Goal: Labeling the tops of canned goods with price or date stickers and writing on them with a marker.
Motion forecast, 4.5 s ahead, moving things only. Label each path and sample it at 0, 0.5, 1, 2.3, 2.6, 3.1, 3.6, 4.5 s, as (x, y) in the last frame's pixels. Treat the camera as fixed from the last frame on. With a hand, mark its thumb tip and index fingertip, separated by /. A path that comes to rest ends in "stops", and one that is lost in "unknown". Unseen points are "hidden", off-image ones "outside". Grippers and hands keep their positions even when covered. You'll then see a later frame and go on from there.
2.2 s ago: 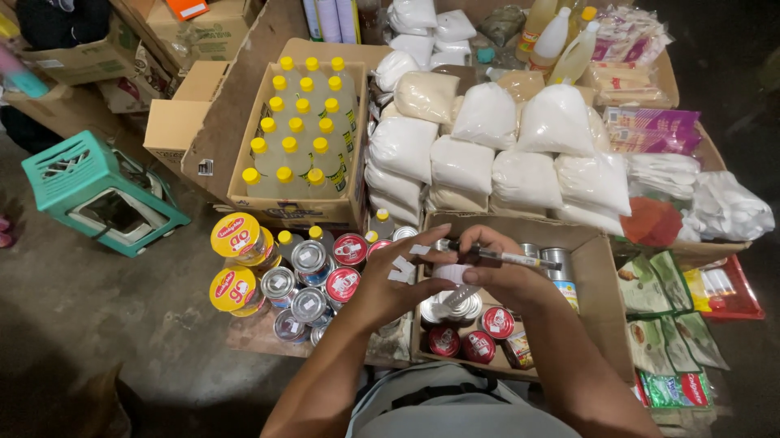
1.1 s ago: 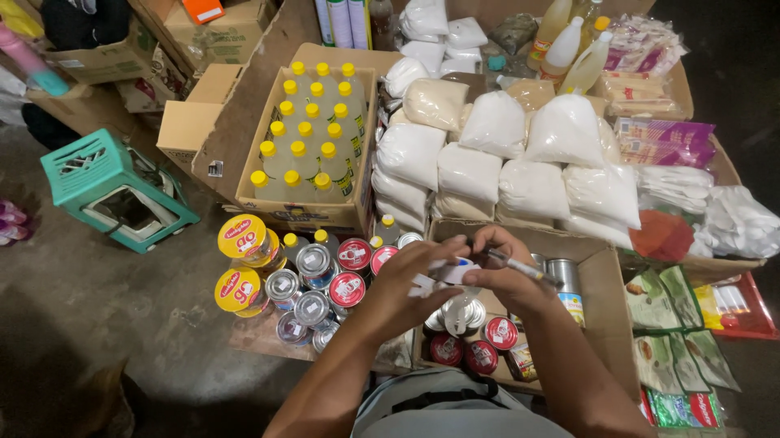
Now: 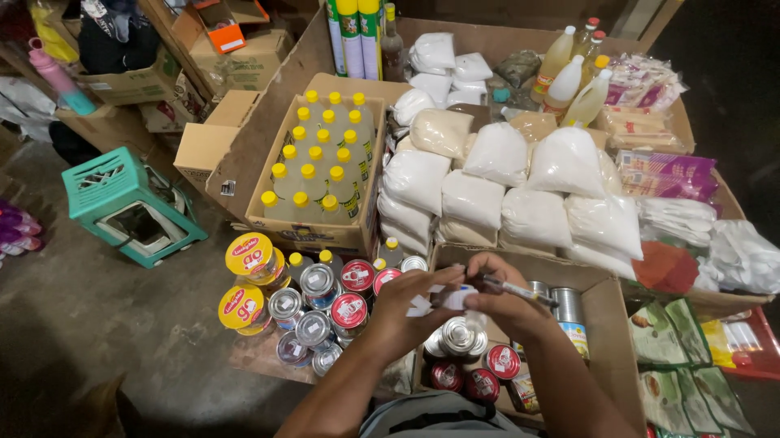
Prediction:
small white sticker: (436, 288) (438, 288) (439, 287) (448, 287) (428, 282) (419, 272) (413, 266) (432, 285)
left hand: (461, 311)/(461, 270) (460, 314)/(466, 268) (456, 314)/(462, 268) (467, 322)/(468, 266) (461, 317)/(456, 274) (456, 310)/(446, 260) (454, 306)/(443, 251) (465, 313)/(459, 269)

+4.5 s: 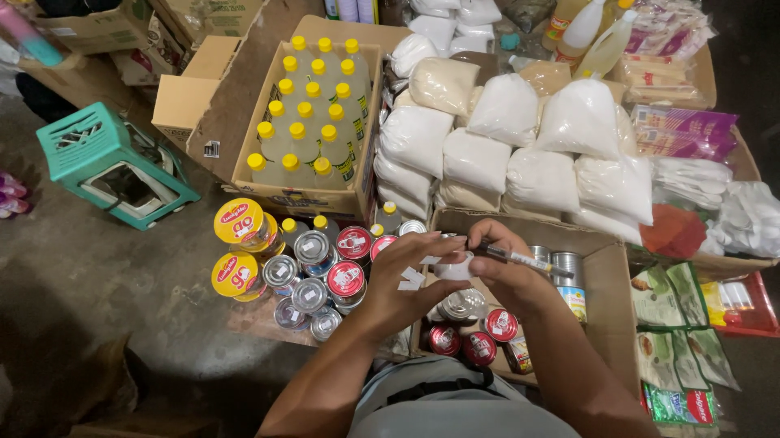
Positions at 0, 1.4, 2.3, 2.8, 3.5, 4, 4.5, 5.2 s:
small white sticker: (430, 259) (438, 257) (418, 244) (423, 241) (424, 239) (412, 232) (408, 230) (425, 236)
left hand: (465, 287)/(460, 242) (464, 290)/(461, 228) (463, 283)/(444, 220) (462, 280)/(450, 221) (459, 277)/(447, 213) (455, 278)/(435, 208) (454, 277)/(435, 210) (461, 275)/(445, 212)

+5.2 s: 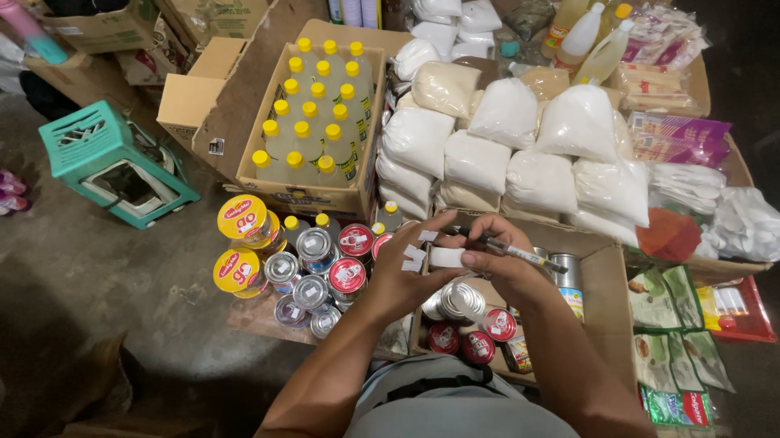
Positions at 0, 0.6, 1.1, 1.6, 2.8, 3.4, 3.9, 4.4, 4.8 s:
marker pen: (514, 251) (512, 250) (521, 250) (520, 243) (515, 244) (520, 246) (523, 249) (534, 256) (542, 262)
roll of white sticker labels: (447, 257) (445, 261) (452, 255) (453, 250) (453, 255) (456, 255) (460, 259) (472, 266) (483, 268)
small white sticker: (428, 235) (411, 230) (429, 230) (421, 219) (423, 222) (421, 230) (431, 235) (439, 240) (452, 244)
left hand: (464, 274)/(447, 211) (459, 282)/(442, 214) (462, 279)/(451, 209) (464, 268)/(442, 195) (468, 275)/(450, 202) (468, 274)/(450, 210) (473, 277)/(458, 215) (482, 283)/(465, 220) (495, 292)/(469, 219)
right hand: (468, 257)/(475, 236) (471, 264)/(475, 238) (473, 258)/(481, 234) (475, 250)/(482, 231) (475, 255)/(482, 232) (480, 255)/(485, 233) (482, 258)/(491, 237) (494, 264)/(500, 240) (504, 268)/(507, 245)

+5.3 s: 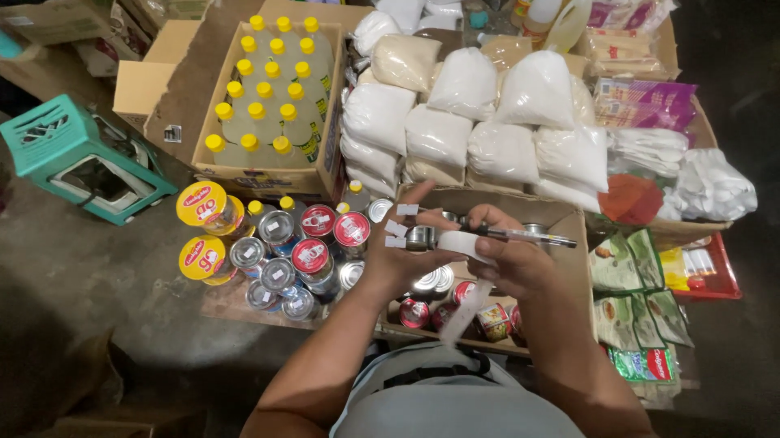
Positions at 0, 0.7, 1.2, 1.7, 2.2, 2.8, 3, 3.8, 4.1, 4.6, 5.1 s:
marker pen: (514, 234) (577, 248) (597, 242) (591, 228) (607, 224) (614, 221) (618, 218) (592, 202) (572, 195) (541, 169) (498, 146)
roll of white sticker labels: (459, 242) (519, 257) (537, 249) (545, 235) (560, 228) (568, 227) (573, 222) (543, 206) (523, 201) (487, 166) (493, 128)
small white sticker: (407, 209) (488, 221) (501, 219) (539, 216) (549, 200) (561, 192) (542, 181) (503, 169) (506, 167) (436, 154) (368, 220)
left hand: (459, 257)/(431, 186) (535, 272)/(510, 196) (545, 262)/(525, 194) (551, 247)/(560, 189) (566, 240)/(577, 177) (580, 245)/(589, 172) (584, 237)/(561, 161) (554, 221)/(521, 147) (537, 215)/(519, 144) (486, 196)/(442, 139) (400, 245)/(373, 205)
right hand: (483, 244)/(475, 226) (540, 255)/(537, 235) (560, 254)/(558, 233) (553, 235)/(557, 216) (569, 229)/(569, 214) (579, 226)/(578, 210) (585, 223)/(579, 208) (556, 207)/(550, 194) (536, 201)/(536, 188) (500, 174)/(510, 155) (480, 134)/(508, 125)

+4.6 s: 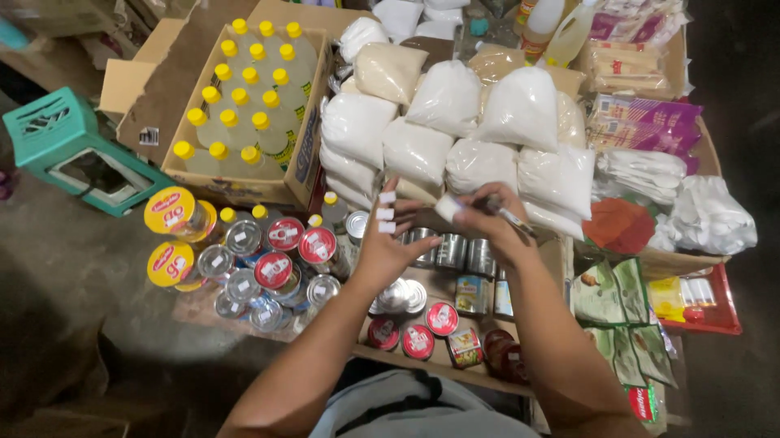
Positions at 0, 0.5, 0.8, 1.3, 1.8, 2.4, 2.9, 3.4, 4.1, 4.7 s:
marker pen: (507, 215) (476, 178) (496, 196) (405, 303) (414, 305) (418, 319) (399, 315) (461, 297) (460, 312) (430, 295)
roll of white sticker labels: (448, 208) (474, 161) (485, 168) stops
silver-topped tin can: (394, 296) (394, 296) (394, 296) (396, 304) (405, 300) (405, 302) (387, 306) (409, 301) hidden hidden
can with blue and yellow label: (472, 293) (472, 293) (472, 293) (472, 293) (472, 293) (472, 293) (472, 293) (468, 297) (436, 287) (401, 301)
small white sticker: (388, 197) (327, 253) (336, 246) (363, 250) (363, 262) (383, 281) (351, 272) (393, 278) (411, 260) (387, 272)
left hand: (437, 246)/(397, 180) (359, 282)/(334, 237) (359, 280)/(344, 231) (371, 283)/(373, 241) (371, 301)/(374, 253) (392, 327)/(386, 259) (373, 308)/(353, 255) (404, 311)/(403, 266) (438, 342)/(413, 236) (407, 336)/(389, 245)
right hand: (462, 218)/(476, 197) (459, 163)/(487, 155) (485, 173)/(506, 170) (389, 318)/(394, 280) (393, 318)/(412, 272) (396, 321)/(422, 272) (378, 323)/(396, 283) (453, 290)/(485, 278) (424, 309)/(463, 285) (400, 279)/(419, 266)

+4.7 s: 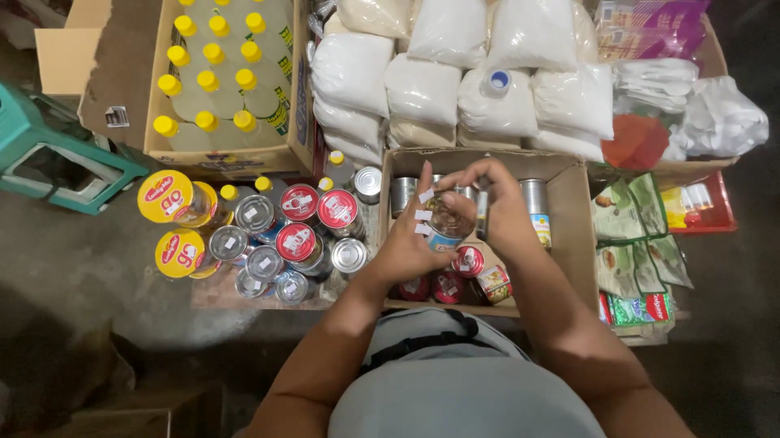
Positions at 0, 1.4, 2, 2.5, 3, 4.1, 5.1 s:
marker pen: (481, 209) (548, 188) (542, 212) (551, 203) (550, 201) (499, 230) (469, 239)
can with blue and yellow label: (448, 221) (446, 227) (452, 232) (453, 232) (451, 232) (460, 218) (470, 225)
small white sticker: (427, 195) (450, 221) (456, 225) (458, 225) (456, 226) (467, 211) hidden
left hand: (459, 256)/(424, 167) (457, 258)/(409, 165) (467, 270)/(411, 168) (466, 269)/(413, 169) (465, 272)/(413, 168) (459, 252)/(414, 161) (452, 256)/(437, 200)
right hand: (447, 198)/(466, 180) (536, 170)/(508, 164) (481, 210)/(489, 193) (482, 219)/(492, 215) (485, 218)/(491, 217) (452, 249)/(472, 195) (460, 232)/(477, 214)

